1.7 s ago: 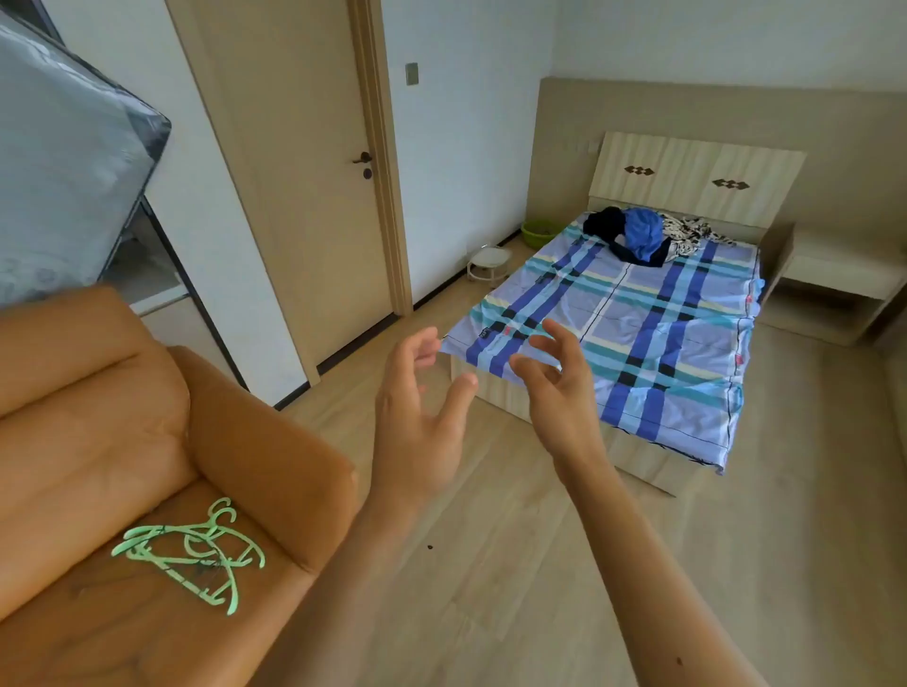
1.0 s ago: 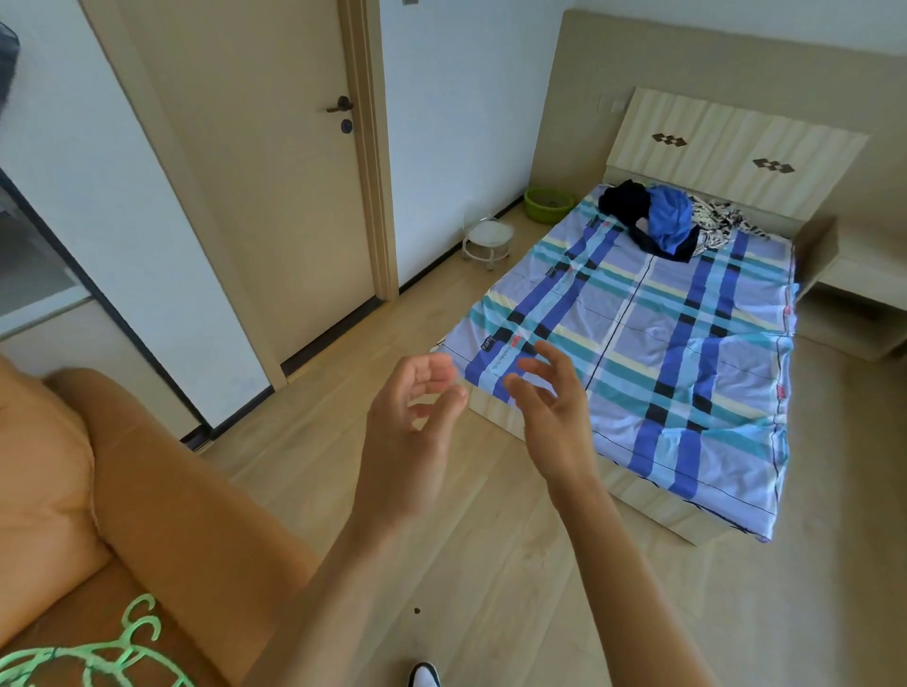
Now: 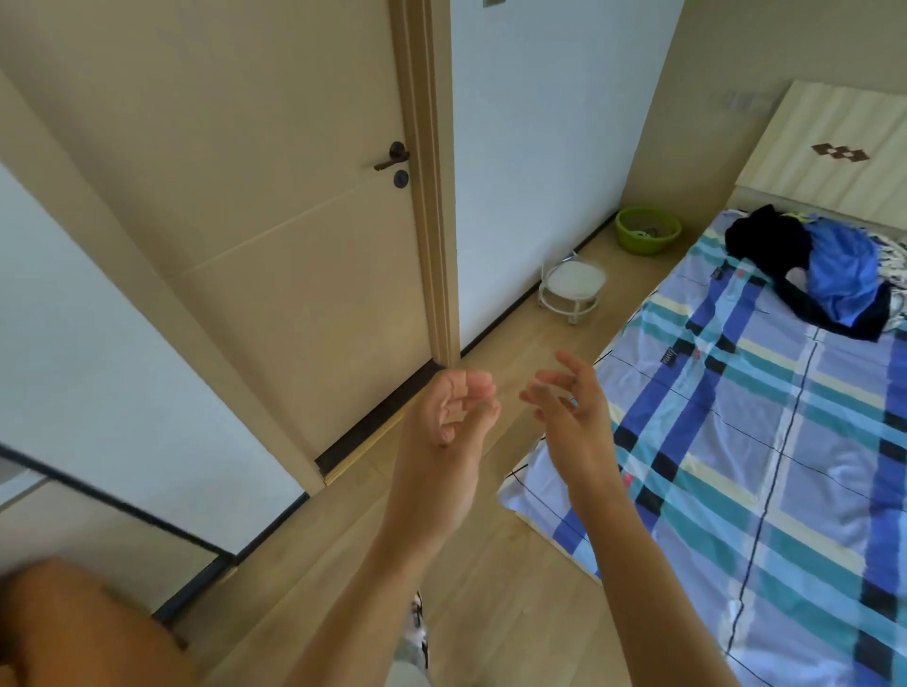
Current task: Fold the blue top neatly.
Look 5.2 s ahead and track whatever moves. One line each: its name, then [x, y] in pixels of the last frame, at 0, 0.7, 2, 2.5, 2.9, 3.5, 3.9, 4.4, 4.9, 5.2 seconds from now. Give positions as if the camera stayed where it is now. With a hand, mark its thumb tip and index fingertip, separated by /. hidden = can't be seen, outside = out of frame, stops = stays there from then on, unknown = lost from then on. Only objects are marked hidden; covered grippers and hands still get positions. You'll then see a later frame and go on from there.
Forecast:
left hand: [490, 401]/[498, 386] [469, 163]/[477, 164] [695, 77]/[700, 85] [759, 75]/[763, 86] [809, 78]/[813, 86] [821, 134]/[823, 137] [789, 184]/[790, 190] [745, 265]/[748, 270] [723, 270]/[728, 275] [722, 267]/[728, 271]
right hand: [532, 381]/[552, 350] [517, 205]/[538, 195] [696, 132]/[714, 133] [771, 122]/[786, 126] [813, 121]/[828, 129] [812, 169]/[823, 177] [777, 215]/[786, 227] [752, 282]/[766, 288] [727, 291]/[741, 294] [724, 286]/[739, 289]

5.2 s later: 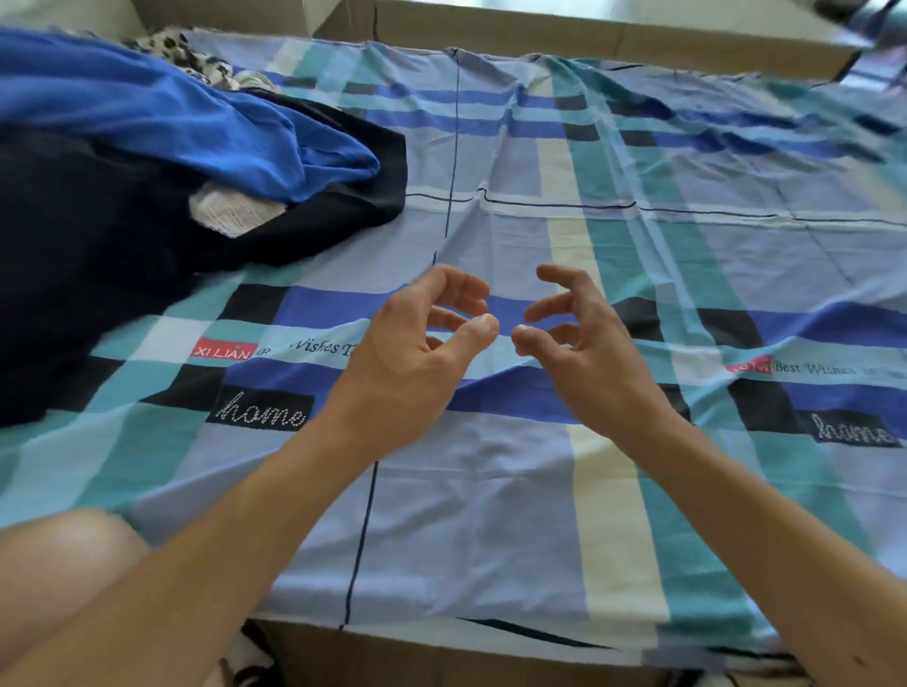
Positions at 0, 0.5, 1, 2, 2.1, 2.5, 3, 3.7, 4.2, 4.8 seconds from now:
blue long-sleeved top: [170, 116] [170, 116] [170, 116] [170, 116] [170, 116] [169, 122] [222, 108] [506, 294] [492, 319] [519, 316]
left hand: [495, 313]/[493, 295] [446, 291]/[445, 273] [454, 255]/[455, 245] [351, 215]/[341, 202] [300, 190]/[289, 176] [185, 178]/[150, 149] [386, 75]/[391, 52] [436, 304]/[441, 253] [460, 317]/[458, 307] [501, 265]/[467, 258]
right hand: [513, 324]/[534, 266] [459, 296]/[473, 225] [466, 295]/[480, 234] [426, 254]/[435, 199] [432, 257]/[439, 202] [456, 256]/[464, 206] [467, 253]/[478, 184] [690, 257]/[661, 232] [523, 331]/[527, 310] [574, 231]/[557, 232]

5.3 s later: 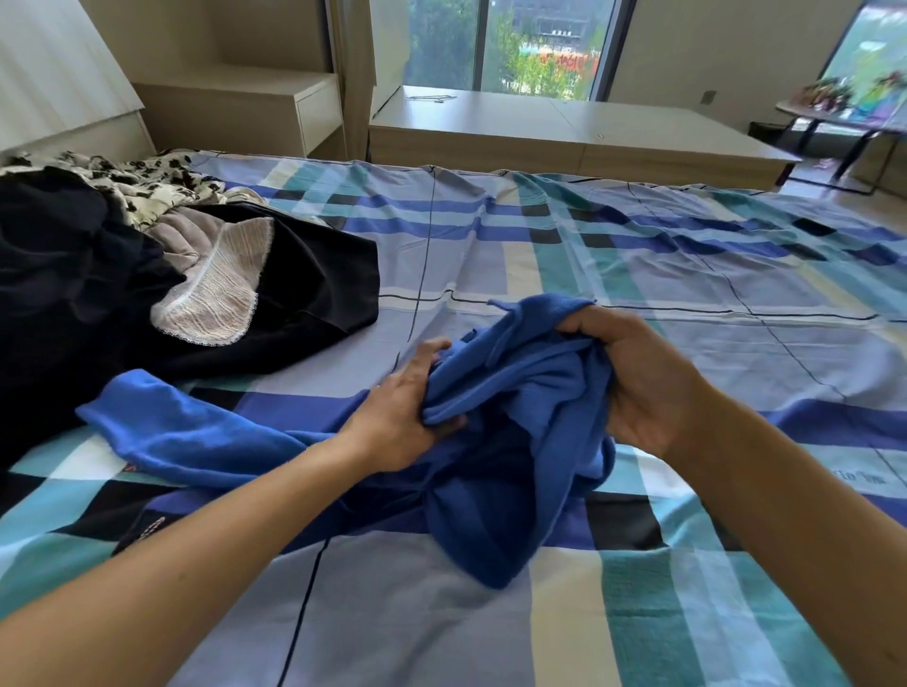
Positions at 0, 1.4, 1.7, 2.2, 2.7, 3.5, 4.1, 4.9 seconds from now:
blue long-sleeved top: [503, 432] [466, 431] [438, 419] [443, 407] [466, 328] [408, 396] [484, 389] [462, 323]
left hand: [468, 423]/[461, 355] [431, 417]/[456, 413] [405, 364]/[404, 365] [388, 287]/[444, 305] [310, 234]/[331, 219] [428, 343]/[446, 317] [277, 278]/[247, 257] [330, 212]/[327, 232]
right hand: [546, 322]/[503, 322] [550, 355]/[523, 322] [540, 363]/[542, 317] [557, 318]/[551, 309] [776, 266]/[777, 265] [440, 429]/[428, 429] [609, 285]/[585, 289] [664, 247]/[652, 217]

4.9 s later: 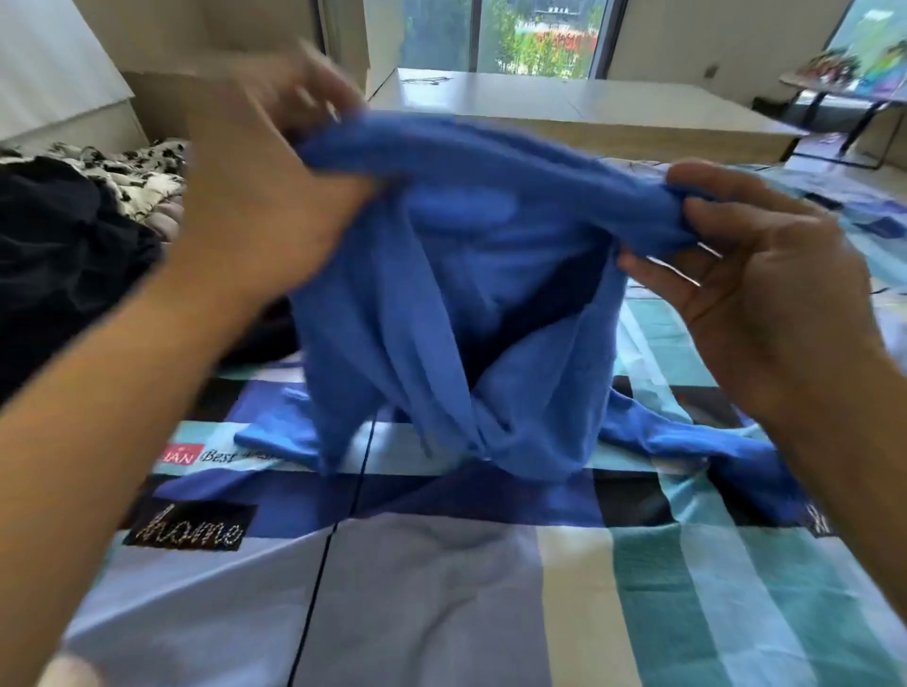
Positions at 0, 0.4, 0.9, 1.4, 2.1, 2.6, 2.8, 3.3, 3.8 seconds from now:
blue long-sleeved top: [468, 297] [451, 442] [481, 435] [501, 352] [486, 444] [513, 264] [484, 115] [479, 83] [458, 79]
left hand: [328, 192]/[325, 212] [404, 329]/[415, 354] [486, 416]/[457, 345] [317, 314]/[351, 301] [473, 362]/[444, 357] [337, 134]/[375, 119] outside outside outside
right hand: [674, 215]/[663, 182] [515, 373]/[515, 335] [536, 307]/[555, 344] [699, 241]/[692, 272] [494, 380]/[471, 354] [731, 57]/[682, 36] outside outside outside

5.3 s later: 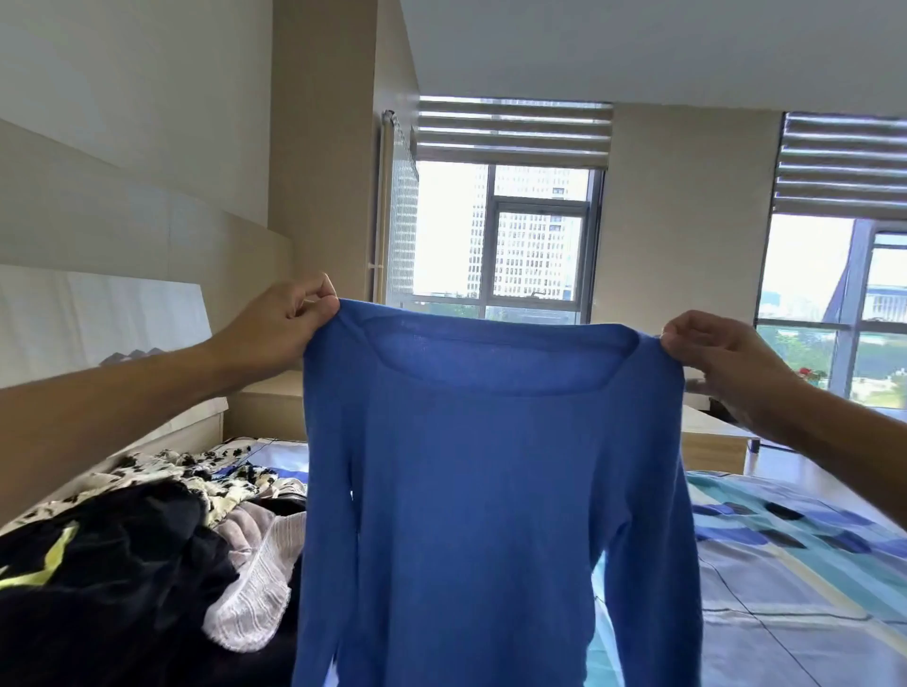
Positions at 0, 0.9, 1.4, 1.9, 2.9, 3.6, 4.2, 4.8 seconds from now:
blue long-sleeved top: [489, 510] [498, 388] [514, 433] outside outside outside outside outside
left hand: [335, 297]/[330, 323] [310, 164]/[314, 190] [329, 204]/[324, 231] [356, 566]/[350, 582] outside outside outside outside
right hand: [658, 337]/[663, 349] [717, 211]/[737, 241] [748, 215]/[747, 257] [622, 614]/[610, 621] outside outside outside outside

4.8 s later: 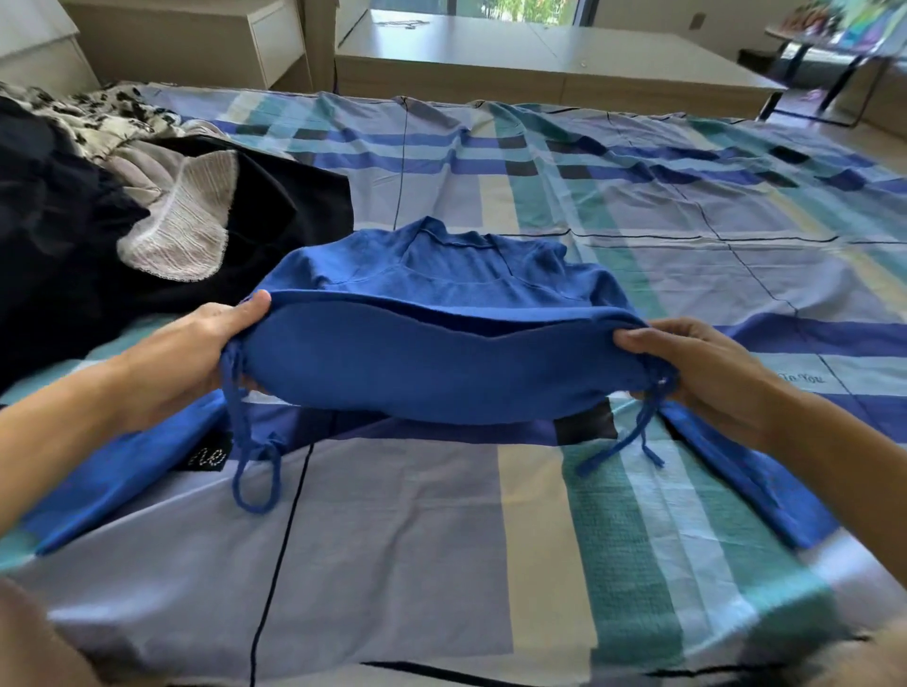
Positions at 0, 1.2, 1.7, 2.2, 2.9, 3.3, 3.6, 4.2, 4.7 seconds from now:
blue long-sleeved top: [446, 326] [416, 387] [416, 374] [452, 366] [491, 350] [440, 370] [442, 382] stops
left hand: [282, 295]/[305, 345] [386, 418]/[386, 409] [558, 386]/[561, 373] [618, 354]/[603, 312] [640, 189]/[640, 214] [366, 226]/[370, 222] [355, 273]/[350, 269] [366, 285]/[356, 273] [374, 286]/[372, 275]
right hand: [619, 345]/[592, 354] [767, 366]/[766, 353] [867, 369]/[863, 372] outside [632, 208]/[615, 180] [583, 269]/[573, 254] [584, 284]/[572, 252] [590, 294]/[598, 289] [556, 261]/[563, 261]

